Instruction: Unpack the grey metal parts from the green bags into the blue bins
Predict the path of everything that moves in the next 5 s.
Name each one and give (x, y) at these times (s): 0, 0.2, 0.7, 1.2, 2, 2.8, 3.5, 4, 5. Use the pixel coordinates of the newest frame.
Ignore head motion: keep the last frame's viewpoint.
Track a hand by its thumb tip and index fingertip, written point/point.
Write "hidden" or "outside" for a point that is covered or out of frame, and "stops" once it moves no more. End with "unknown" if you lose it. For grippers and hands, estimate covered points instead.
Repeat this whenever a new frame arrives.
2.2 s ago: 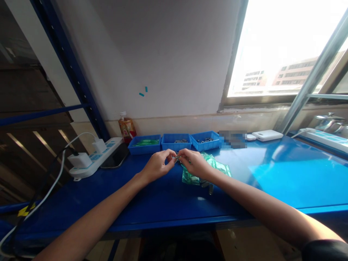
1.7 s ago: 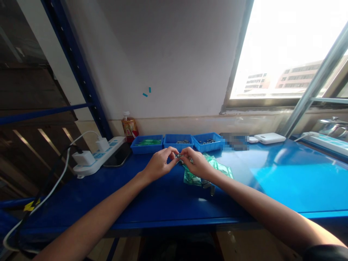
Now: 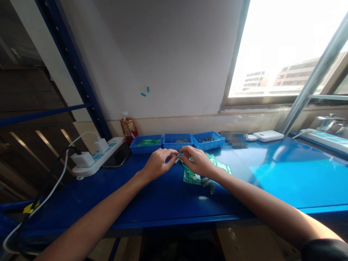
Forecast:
small grey metal part: (179, 154) (179, 155) (178, 155) (179, 155) (179, 156) (200, 131) hidden hidden hidden
left hand: (177, 158)/(178, 155) (178, 158)/(179, 155) (177, 159)/(177, 155) (177, 157)/(178, 154) (176, 158)/(178, 154) (179, 164)/(179, 155) (173, 161)/(170, 159) (173, 161)/(172, 160) (176, 163)/(176, 159)
right hand: (182, 157)/(180, 154) (182, 157)/(180, 156) (181, 157)/(180, 157) (181, 157)/(180, 156) (180, 159)/(179, 156) (202, 135)/(200, 134) (177, 165)/(178, 159) (185, 159)/(184, 154) (187, 156)/(184, 153)

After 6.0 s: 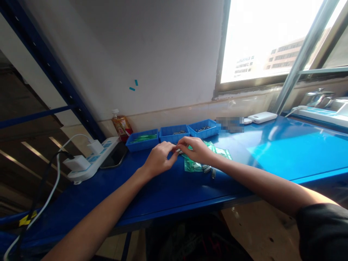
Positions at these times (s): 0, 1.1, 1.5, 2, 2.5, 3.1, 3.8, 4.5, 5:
small grey metal part: (178, 149) (177, 147) (177, 147) (177, 147) (177, 147) (188, 132) hidden hidden hidden
right hand: (179, 147)/(178, 148) (181, 149)/(178, 150) (179, 150)/(178, 152) (180, 148)/(178, 147) (178, 148)/(179, 148) (189, 133)/(190, 132) (186, 150)/(180, 142) (179, 146)/(177, 145) (177, 147)/(179, 149)

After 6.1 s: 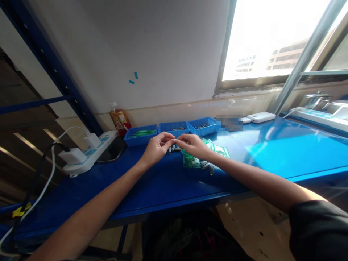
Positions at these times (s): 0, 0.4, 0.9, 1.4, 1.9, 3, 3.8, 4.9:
small grey metal part: (175, 141) (175, 139) (184, 119) hidden hidden hidden hidden hidden
green plastic bag: hidden hidden (187, 145) (187, 145) (190, 143) (177, 134) (177, 140) (171, 138)
left hand: (176, 140)/(174, 140) (175, 142)/(173, 136) (175, 153)/(176, 149) (174, 153)/(175, 146) (174, 152)/(176, 147) (168, 133)/(171, 137) (178, 145)/(178, 147) (170, 135)/(172, 138)
right hand: (175, 142)/(176, 145) (177, 137)/(179, 138) (190, 126)/(183, 121) (199, 129)/(189, 123) (192, 145)/(189, 139) (187, 136)/(185, 138) (181, 142)/(180, 141) (181, 147)/(172, 136)

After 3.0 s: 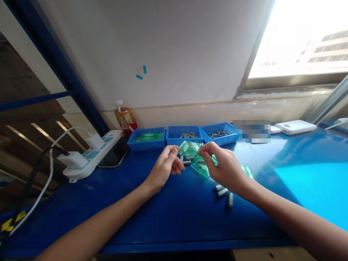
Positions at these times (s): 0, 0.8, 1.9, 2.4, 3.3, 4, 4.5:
green plastic bag: (189, 150) (190, 159) (183, 158) (148, 136) (149, 140) stops
green plastic bag: hidden hidden hidden (207, 162) (206, 157) (186, 155) (186, 153)
left hand: (178, 148)/(181, 151) (190, 165)/(190, 165) (181, 151)/(182, 153) (148, 138)/(148, 133) (179, 161)/(180, 149) (180, 157)/(183, 154) (179, 150)/(185, 157)
right hand: (203, 155)/(200, 156) (194, 161)/(193, 160) (193, 167)/(182, 151) (207, 150)/(206, 146) (211, 162)/(205, 149) (193, 154)/(197, 164) (196, 158)/(189, 160)

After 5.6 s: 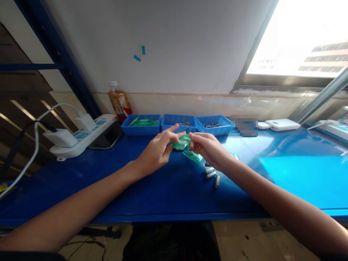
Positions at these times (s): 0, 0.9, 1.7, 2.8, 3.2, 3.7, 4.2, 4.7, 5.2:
green plastic bag: (182, 141) (180, 134) (179, 140) (181, 142) (172, 141) (129, 116) (140, 122) stops
green plastic bag: hidden hidden hidden hidden hidden (203, 149) (209, 148) (200, 139) (187, 158)
left hand: (175, 144)/(179, 142) (173, 138)/(175, 136) (177, 144)/(181, 141) (184, 158)/(187, 157) (170, 130)/(169, 138) (127, 115)/(126, 114) (133, 119)/(132, 117) (174, 141)/(176, 136) (183, 151)/(185, 150)
right hand: (189, 131)/(188, 144) (188, 138)/(182, 142) (186, 138)/(185, 146) (183, 139)/(184, 144) (182, 152)/(176, 150) (191, 150)/(189, 142) (210, 148)/(203, 140) (206, 130)/(202, 131) (189, 147)/(185, 147)

